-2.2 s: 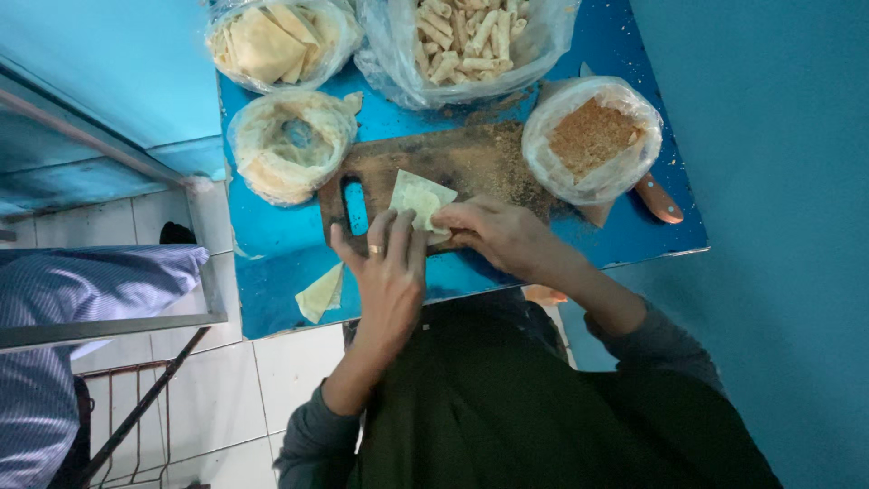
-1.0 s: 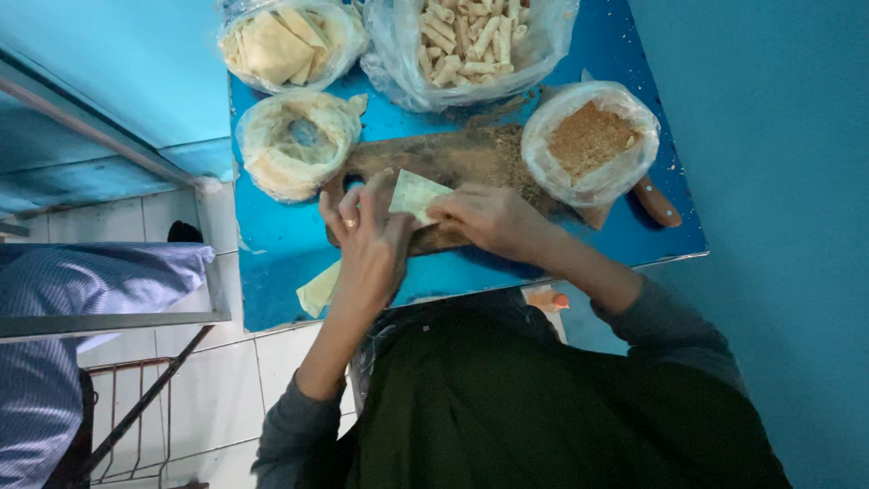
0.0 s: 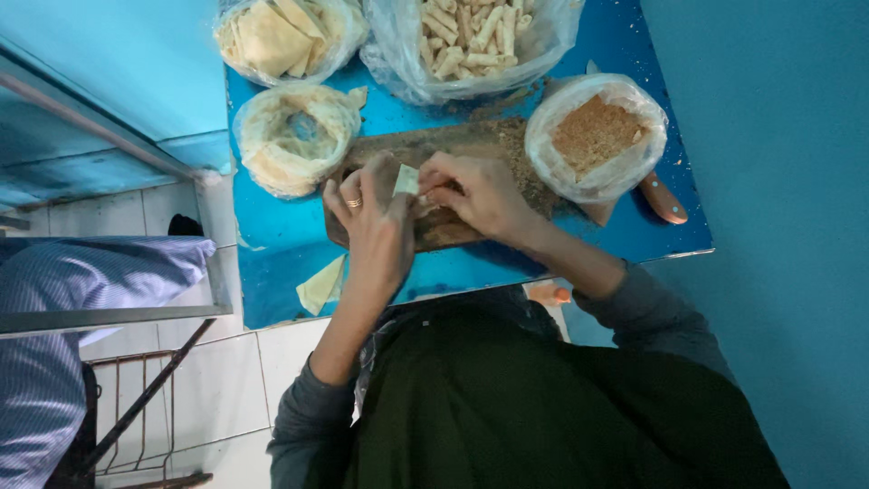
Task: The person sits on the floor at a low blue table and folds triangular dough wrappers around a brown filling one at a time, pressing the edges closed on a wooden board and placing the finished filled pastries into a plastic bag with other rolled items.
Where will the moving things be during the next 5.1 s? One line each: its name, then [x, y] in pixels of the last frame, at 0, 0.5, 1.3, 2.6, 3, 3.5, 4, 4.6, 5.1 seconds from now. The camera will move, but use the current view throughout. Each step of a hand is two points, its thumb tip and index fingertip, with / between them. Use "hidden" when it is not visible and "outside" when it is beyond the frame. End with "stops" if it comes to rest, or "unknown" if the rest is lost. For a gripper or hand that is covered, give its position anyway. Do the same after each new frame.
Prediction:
left hand: [407, 212]/[408, 194] [408, 202]/[408, 196] [416, 208]/[400, 195] [403, 204]/[365, 191] [203, 257]/[191, 248] [237, 244]/[213, 235] [242, 245]/[225, 239] [248, 243]/[232, 237] [279, 243]/[255, 235]
right hand: [430, 193]/[425, 176] [425, 194]/[425, 177] [420, 168]/[413, 159] [542, 28]/[559, 9] [703, 245]/[729, 215] [663, 221]/[678, 197] [662, 231]/[676, 202] [655, 236]/[669, 204] [599, 206]/[619, 203]

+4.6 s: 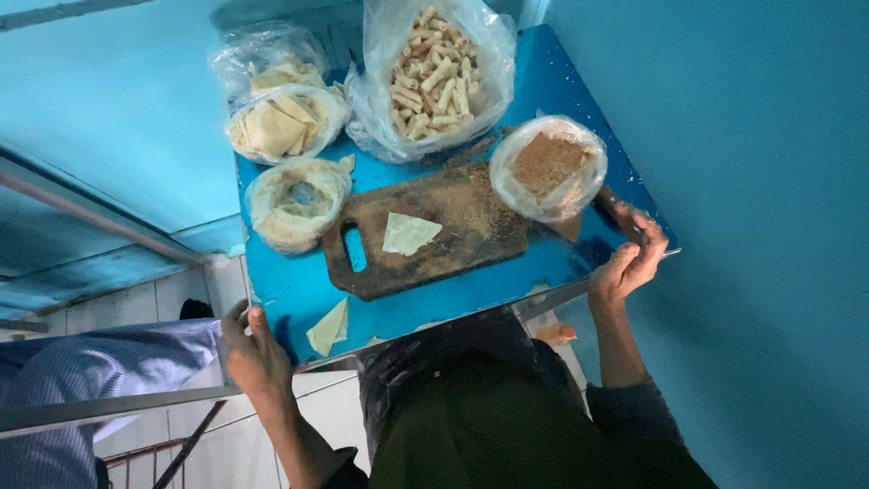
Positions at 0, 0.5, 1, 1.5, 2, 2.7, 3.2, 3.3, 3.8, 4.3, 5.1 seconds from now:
left hand: [258, 307]/[243, 305] [287, 301]/[264, 296] [381, 254]/[367, 249] [386, 250]/[380, 246] [385, 257]/[369, 247] [396, 249]/[390, 245] [401, 244]/[398, 230] [401, 243]/[397, 228] [396, 245]/[392, 228] [397, 235]/[387, 215] [390, 244]/[390, 234]
right hand: [629, 247]/[637, 218] [572, 226]/[587, 220] [524, 186]/[521, 168] [531, 205]/[524, 181] [461, 215]/[471, 197] [437, 237]/[432, 209] [433, 235]/[429, 197] [430, 239]/[426, 199] [421, 243]/[409, 215] [408, 226]/[400, 201] [412, 232]/[405, 206]

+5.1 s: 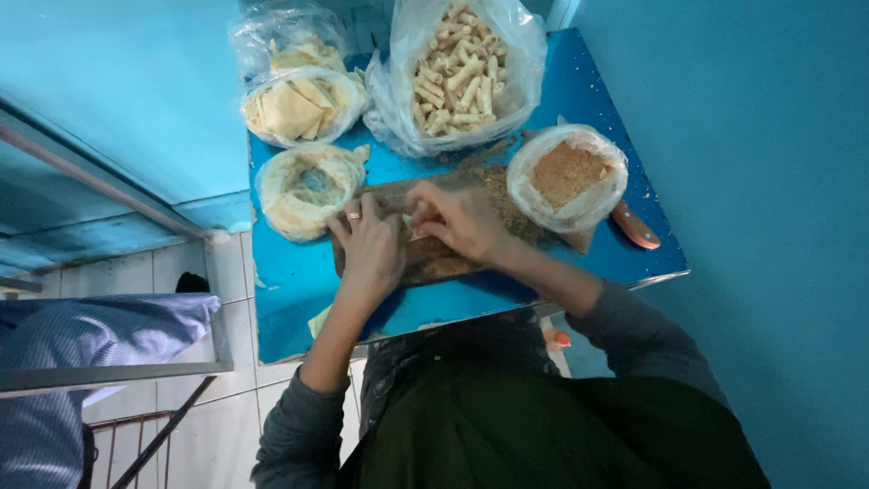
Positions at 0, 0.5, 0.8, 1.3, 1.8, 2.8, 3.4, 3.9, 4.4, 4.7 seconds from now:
pale dough wrapper: [410, 225] [411, 225] [408, 225] [408, 223] [414, 217] [431, 219] hidden hidden hidden hidden
pale dough wrapper: [319, 322] [319, 322] [319, 322] [319, 322] [319, 322] [328, 305] [385, 256] [408, 261] [403, 246] [400, 241]
left hand: [395, 237]/[396, 227] [404, 239]/[401, 225] [403, 234]/[401, 221] [381, 231]/[359, 204] [302, 300]/[288, 293] [314, 313]/[317, 308] [356, 260]/[370, 259] [403, 278]/[403, 265] [394, 262]/[379, 232] [396, 254]/[390, 251]
right hand: [419, 227]/[415, 201] [419, 233]/[421, 217] [420, 232]/[420, 219] [415, 220]/[410, 206] [416, 196]/[412, 186] [436, 207]/[415, 193] [448, 127]/[464, 61] [425, 251]/[411, 188] [413, 245]/[410, 176] [410, 213]/[367, 182]

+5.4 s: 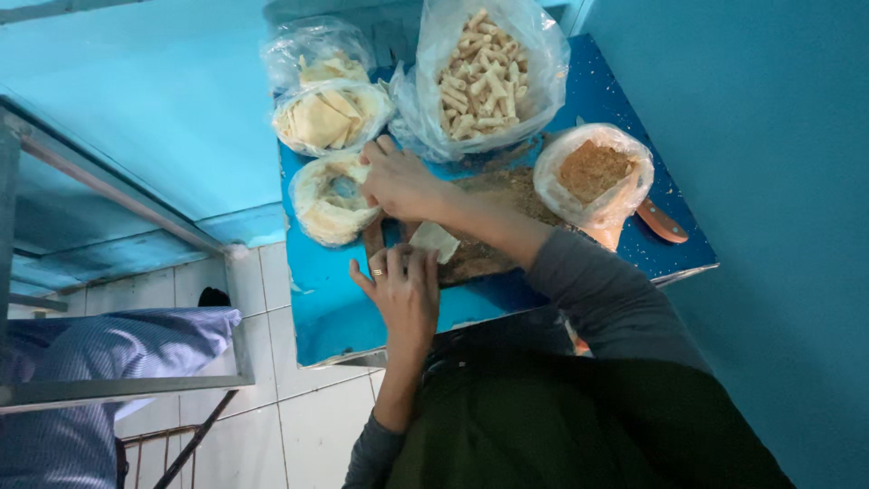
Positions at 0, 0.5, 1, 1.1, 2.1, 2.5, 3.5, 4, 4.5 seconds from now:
left hand: [431, 254]/[422, 254] [437, 257]/[425, 252] [434, 260]/[423, 249] [431, 260]/[420, 250] [401, 259]/[383, 253] [408, 258]/[389, 260] [416, 253]/[413, 242] stops
right hand: [379, 203]/[379, 206] [405, 215]/[401, 219] [442, 251]/[425, 215] [473, 223]/[457, 192] [569, 170]/[583, 156] [426, 259]/[421, 241] [448, 244]/[449, 210] [431, 250]/[431, 219] [440, 259]/[437, 238]

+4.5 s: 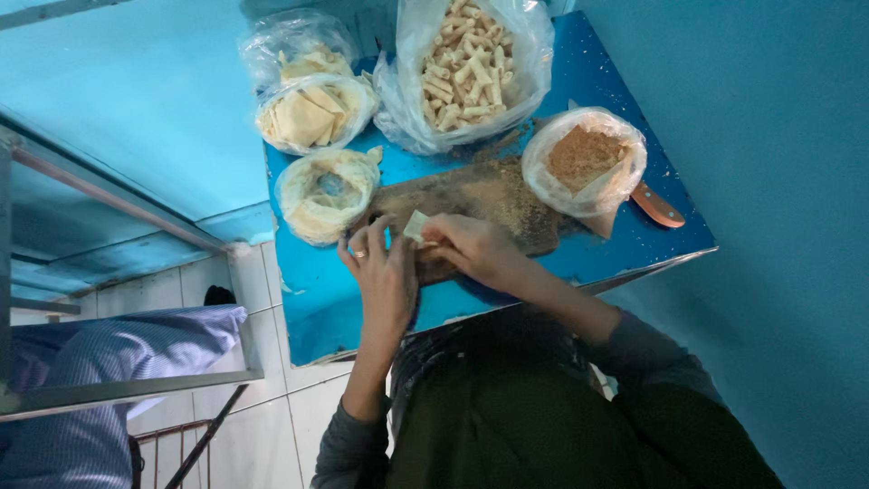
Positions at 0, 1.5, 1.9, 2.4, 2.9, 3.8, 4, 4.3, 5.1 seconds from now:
pale dough wrapper: [417, 228] [413, 225] [418, 223] [418, 225] [419, 227] [410, 224] [410, 221] [410, 214] [431, 255]
left hand: [413, 248]/[407, 241] [412, 240]/[406, 231] [407, 237]/[401, 215] [409, 230]/[402, 221] [417, 238]/[409, 228] [342, 287]/[324, 267] [351, 284]/[337, 265] [379, 263]/[368, 241] [421, 266]/[408, 253]
right hand: [435, 252]/[430, 231] [419, 229]/[420, 213] [429, 235]/[431, 227] [430, 236]/[432, 224] [428, 230]/[427, 223] [443, 247]/[418, 218] [431, 237]/[413, 221] [433, 221]/[421, 212] [436, 258]/[409, 214]

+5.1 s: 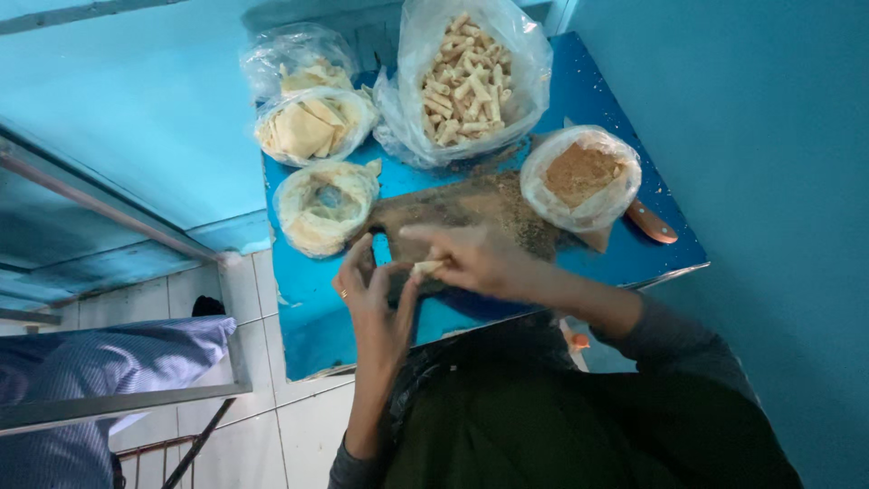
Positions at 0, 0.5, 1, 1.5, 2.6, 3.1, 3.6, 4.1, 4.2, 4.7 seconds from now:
pale dough wrapper: [429, 268] [461, 177] [496, 80] stops
stack of dough wrappers: [304, 129] [304, 129] [302, 130] [331, 100] [354, 321] [515, 243] [412, 251] [411, 233] [433, 195] [430, 269]
left hand: [418, 279]/[405, 266] [360, 285]/[316, 268] [370, 285]/[327, 268] [368, 286]/[327, 270] [272, 325]/[257, 325] [353, 296]/[337, 282] [379, 297]/[365, 285] [355, 314]/[341, 300] [355, 312]/[334, 294] [423, 281]/[424, 267]
right hand: [433, 271]/[407, 227] [384, 128]/[377, 99] [313, 127]/[300, 106] [329, 92]/[333, 52] [373, 336]/[355, 317] [531, 248]/[526, 229] [414, 244]/[408, 224] [415, 222]/[396, 204] [434, 186]/[430, 174] [450, 251]/[450, 202]

